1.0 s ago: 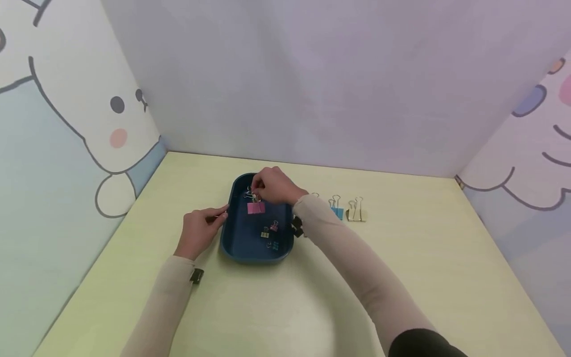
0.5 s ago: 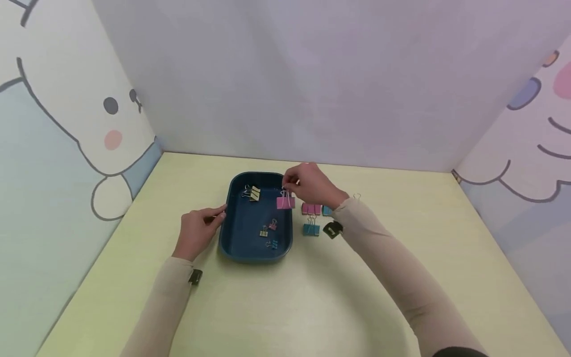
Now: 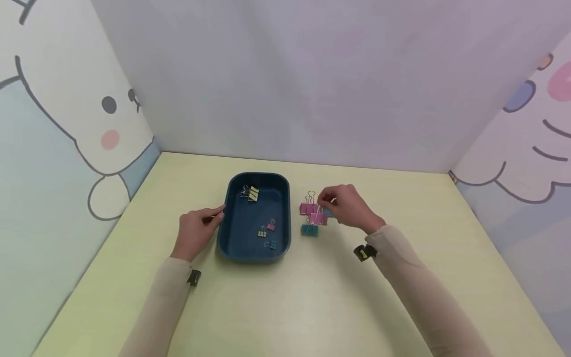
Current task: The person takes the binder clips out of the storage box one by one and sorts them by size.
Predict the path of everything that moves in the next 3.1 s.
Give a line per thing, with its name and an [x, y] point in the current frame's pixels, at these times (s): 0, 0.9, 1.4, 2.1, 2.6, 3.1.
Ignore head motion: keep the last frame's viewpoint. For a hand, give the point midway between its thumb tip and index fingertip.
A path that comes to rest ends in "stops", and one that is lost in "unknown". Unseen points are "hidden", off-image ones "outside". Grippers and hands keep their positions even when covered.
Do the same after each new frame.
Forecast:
medium pink binder clip: [318, 218] [333, 232] [332, 232] [332, 232] [332, 232] hidden
right hand: [319, 206] [335, 222] [334, 220] [326, 205] [292, 185] [249, 175]

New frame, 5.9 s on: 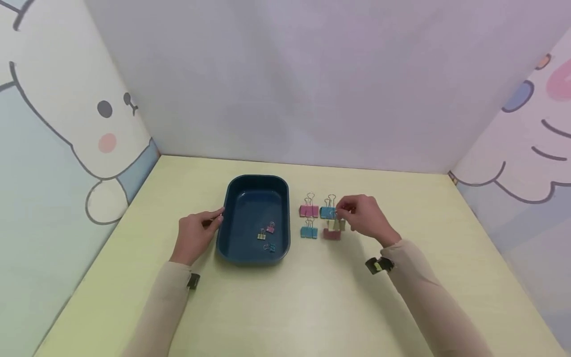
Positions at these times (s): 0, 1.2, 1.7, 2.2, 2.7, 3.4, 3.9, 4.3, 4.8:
medium yellow binder clip: [336, 224] [357, 236] stops
small blue binder clip: [271, 248] [271, 248] [271, 248] [271, 248] [271, 248] [271, 248] [270, 248] [269, 247] [280, 232]
right hand: [338, 213] [360, 225] [361, 214] [337, 205] [288, 225] [261, 246] [263, 246] [260, 246] [279, 229]

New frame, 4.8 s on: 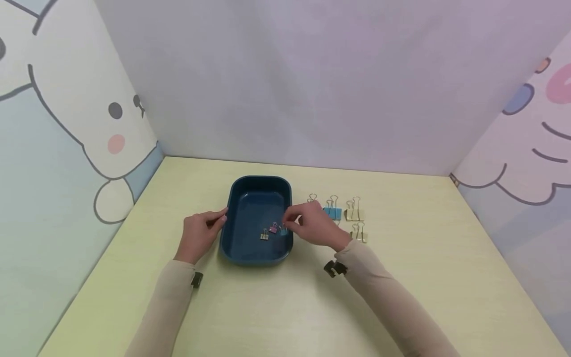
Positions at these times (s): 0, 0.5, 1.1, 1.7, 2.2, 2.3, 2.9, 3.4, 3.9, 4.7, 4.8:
small blue binder clip: [283, 231] [305, 238] [313, 250] stops
right hand: [282, 228] [306, 235] [314, 246] [311, 247] [309, 245] [310, 243] [305, 230] [279, 217] [270, 220] [270, 226] [269, 228]

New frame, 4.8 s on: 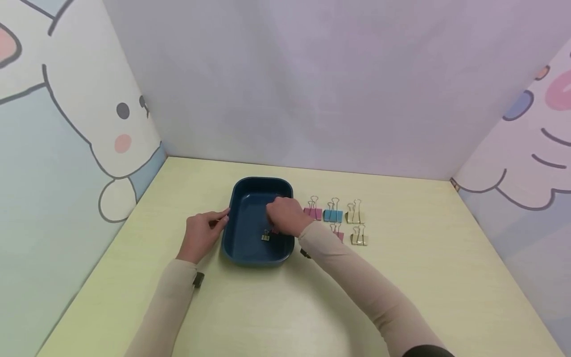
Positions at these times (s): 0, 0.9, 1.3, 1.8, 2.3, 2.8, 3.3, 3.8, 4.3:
small pink binder clip: [275, 232] [275, 229] [284, 229] [307, 233] [332, 254] stops
right hand: [270, 229] [273, 224] [283, 223] [308, 229] [331, 255] [333, 258] [332, 250] [328, 242] [310, 230]

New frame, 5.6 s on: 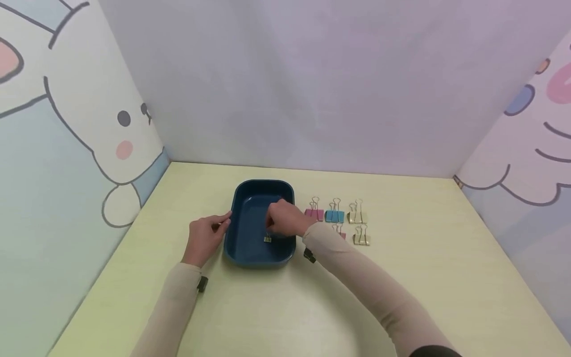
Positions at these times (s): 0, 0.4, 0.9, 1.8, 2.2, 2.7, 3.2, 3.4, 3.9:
small yellow binder clip: [268, 239] [268, 239] [269, 238] [279, 237] [291, 233] [322, 237] [352, 250] [356, 254] [363, 260]
right hand: [265, 231] [263, 234] [266, 233] [274, 234] [288, 230] [322, 235] [350, 249] [355, 254] [364, 260]

